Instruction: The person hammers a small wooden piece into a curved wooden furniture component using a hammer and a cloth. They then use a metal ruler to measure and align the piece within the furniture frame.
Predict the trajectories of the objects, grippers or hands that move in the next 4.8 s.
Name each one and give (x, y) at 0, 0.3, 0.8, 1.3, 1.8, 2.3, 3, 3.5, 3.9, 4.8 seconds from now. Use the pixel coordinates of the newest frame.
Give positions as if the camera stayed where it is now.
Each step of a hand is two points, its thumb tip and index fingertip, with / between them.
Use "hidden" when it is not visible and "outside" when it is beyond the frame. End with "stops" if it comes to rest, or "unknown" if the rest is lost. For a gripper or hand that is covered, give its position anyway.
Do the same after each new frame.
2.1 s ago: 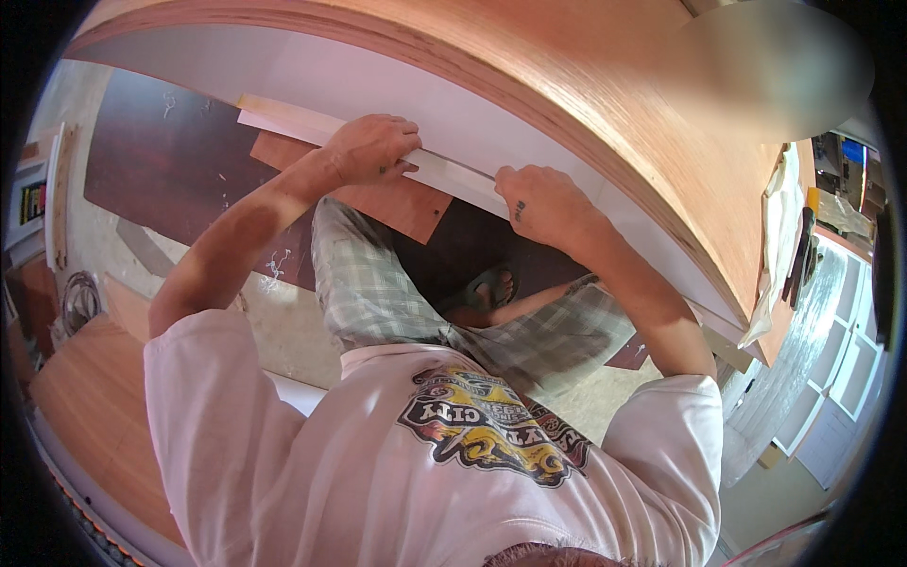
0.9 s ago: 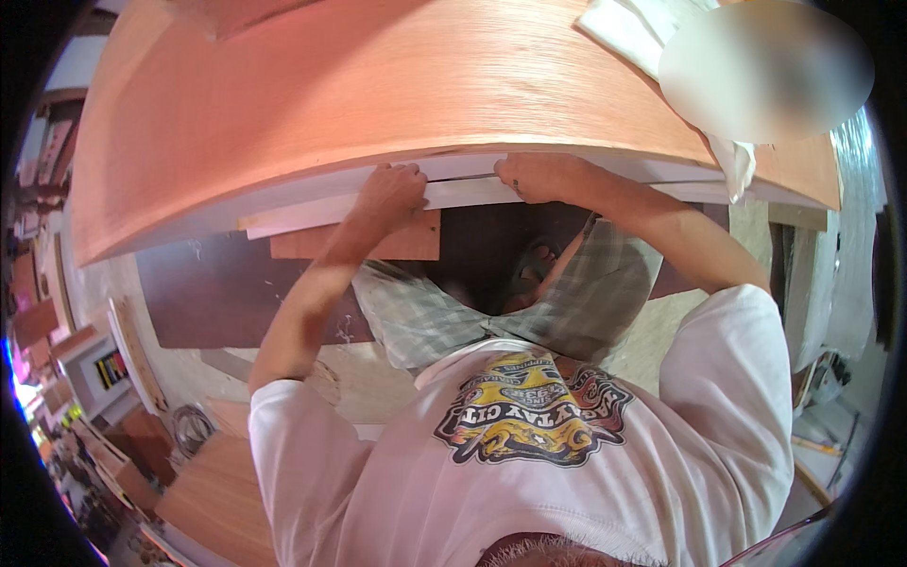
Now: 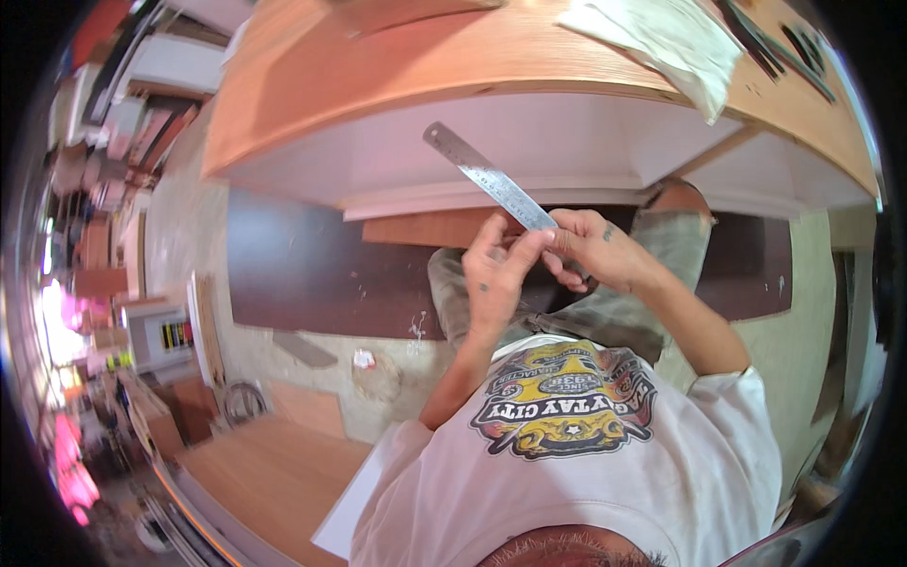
steel ruler: (499, 187) (426, 245) (409, 241) (408, 239) (400, 233) (416, 241) (422, 236) (444, 237) (479, 246) hidden
left hand: (532, 232)/(526, 217) (467, 269)/(470, 267) (305, 258)/(306, 217) (310, 262)/(304, 227) (401, 249)/(382, 205) (389, 240)/(393, 231) (411, 229)/(409, 215) (401, 225)/(428, 224) (425, 222)/(438, 218) unknown
right hand: (541, 229)/(543, 250) (493, 287)/(497, 307) (526, 257)/(476, 220) (525, 237)/(508, 213) (523, 259)/(471, 231) (487, 267)/(484, 287) (509, 269)/(477, 252) (520, 275)/(497, 280) (525, 285)/(526, 299) (639, 40)/(628, 10)

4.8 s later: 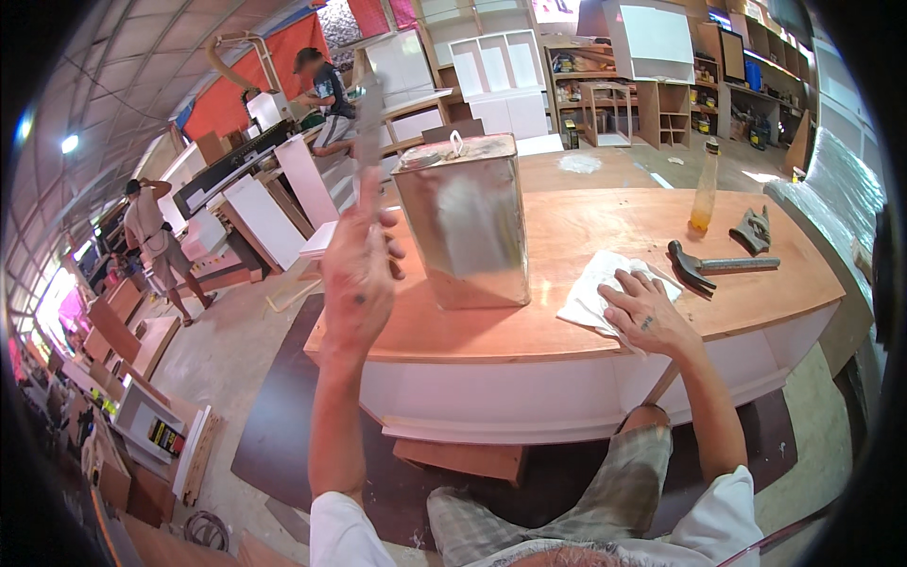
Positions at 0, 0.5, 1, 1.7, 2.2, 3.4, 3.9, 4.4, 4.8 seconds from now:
steel ruler: (368, 159) (437, 170) (495, 457) (638, 423) (575, 411) (549, 421) (560, 420) (558, 419) (566, 420)
left hand: (378, 229)/(370, 172) (450, 213)/(453, 206) (529, 465)/(524, 451) (516, 435)/(513, 431) (536, 425)/(536, 412) (524, 437)/(523, 426) (537, 438)/(536, 428) stops
right hand: (610, 313)/(607, 290) (622, 310)/(616, 296) (551, 481)/(541, 450) (632, 443)/(627, 444) (608, 413)/(599, 408) (585, 423)/(581, 423) (595, 422)/(594, 423) (588, 413)/(585, 414) (600, 419)/(596, 421)

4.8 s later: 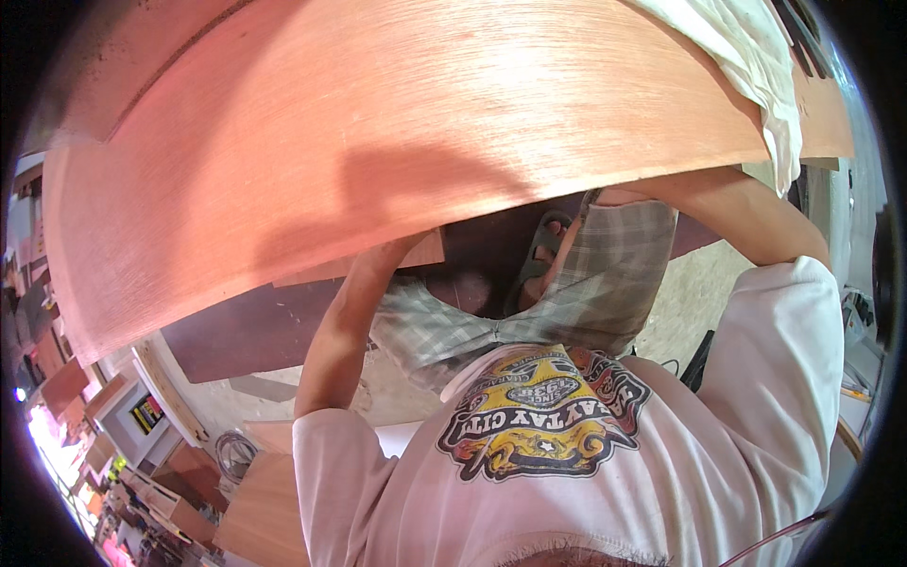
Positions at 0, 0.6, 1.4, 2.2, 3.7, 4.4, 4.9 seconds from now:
steel ruler: (494, 160) (513, 154) (525, 146) (540, 150) (511, 135) (551, 147) (536, 166)
left hand: (449, 193)/(443, 170) (469, 185)/(464, 170) (494, 175)/(491, 159) (506, 172)/(504, 153) (526, 159)/(528, 148) (546, 184)/(540, 166) (483, 173)/(490, 162)
right hand: (552, 159)/(545, 159) (569, 154)/(562, 155) (584, 149)/(578, 148) (591, 161)/(588, 160) (544, 165)/(516, 133) (550, 150)/(577, 148) (574, 185)/(566, 163)

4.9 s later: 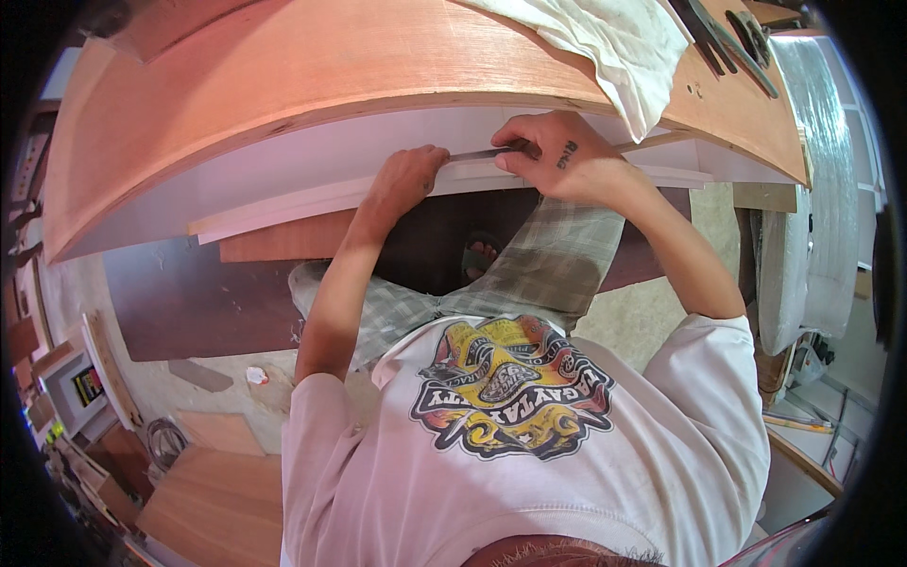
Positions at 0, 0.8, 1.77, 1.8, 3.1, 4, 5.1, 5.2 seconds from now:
steel ruler: (482, 155) (375, 154) (297, 190) (294, 192) (268, 189) (278, 200) (288, 195) (290, 194)
left hand: (439, 164)/(446, 157) (227, 220)/(214, 214) (228, 223)/(224, 202) (230, 222)/(227, 199) (248, 214)/(244, 190) (244, 221)/(243, 199) (258, 213)/(254, 197) (258, 212)/(254, 196)
right hand: (506, 156)/(503, 143) (429, 156)/(414, 147) (334, 177)/(338, 167) (331, 178)/(334, 168) (301, 170)/(296, 166) (320, 181)/(317, 177) (321, 182)/(325, 172) (324, 183)/(329, 173)

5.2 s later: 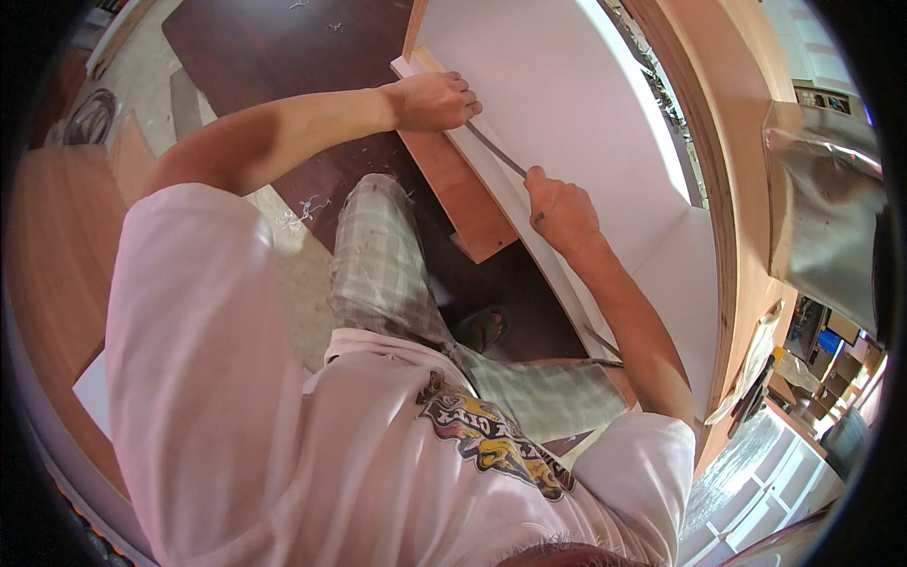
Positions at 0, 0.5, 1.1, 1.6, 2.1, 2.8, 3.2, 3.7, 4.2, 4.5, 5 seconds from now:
steel ruler: (496, 150) (535, 148) (509, 141) (503, 149) (498, 157) (511, 172) (519, 179) (527, 202) (551, 223) (546, 230) (562, 246)
left hand: (452, 115)/(468, 104) (466, 113)/(475, 104) (460, 122)/(487, 105) (468, 128)/(482, 116) (462, 130)/(477, 115) (471, 146)/(470, 130) (486, 150)/(495, 135) (490, 170)/(498, 160) (509, 190)/(513, 179) (504, 191)/(507, 185) (527, 205)/(537, 197)
right hand: (530, 186)/(540, 188) (570, 182)/(567, 196) (558, 181)/(559, 172) (545, 186)/(551, 187) (533, 199)/(537, 196) (555, 217)/(557, 213) (560, 227)/(562, 221) (565, 248)/(566, 243) (585, 262)/(589, 259) (582, 278)/(583, 270) (589, 281)/(590, 276)

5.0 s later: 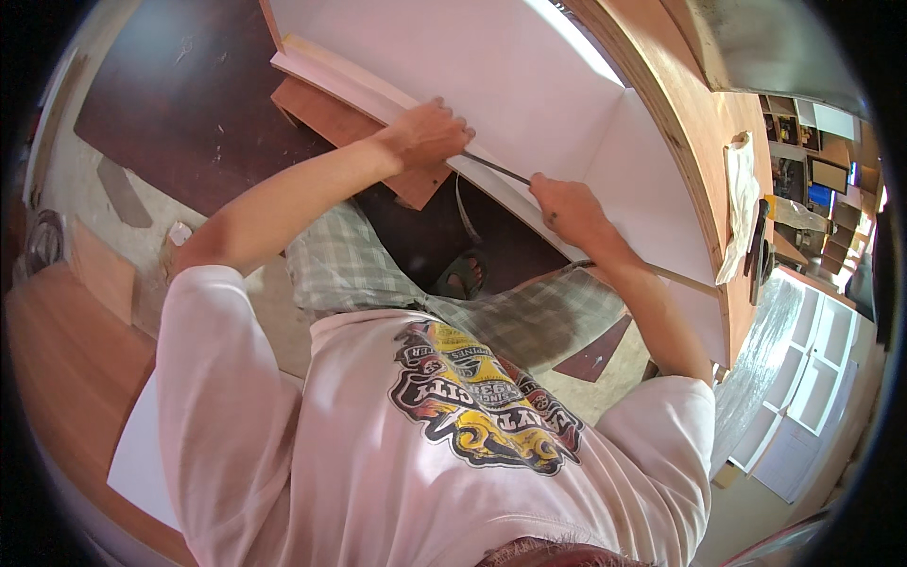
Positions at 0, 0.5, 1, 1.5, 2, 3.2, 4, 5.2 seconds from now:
steel ruler: (497, 169) (501, 185) (505, 172) (502, 183) (530, 197) (535, 210) (545, 209) (553, 219)
left hand: (448, 142)/(455, 131) (452, 163)/(470, 146) (452, 148)/(456, 140) (448, 159)/(454, 147) (483, 171)/(487, 164) (490, 190)/(494, 182) (505, 195)/(508, 181) (509, 197)/(505, 184)
right hand: (539, 194)/(539, 189) (539, 215)/(539, 209) (545, 199)/(549, 194) (534, 208)/(537, 206) (574, 227)/(571, 221) (576, 237)/(577, 233) (592, 234)/(590, 237) (599, 258)/(600, 255)

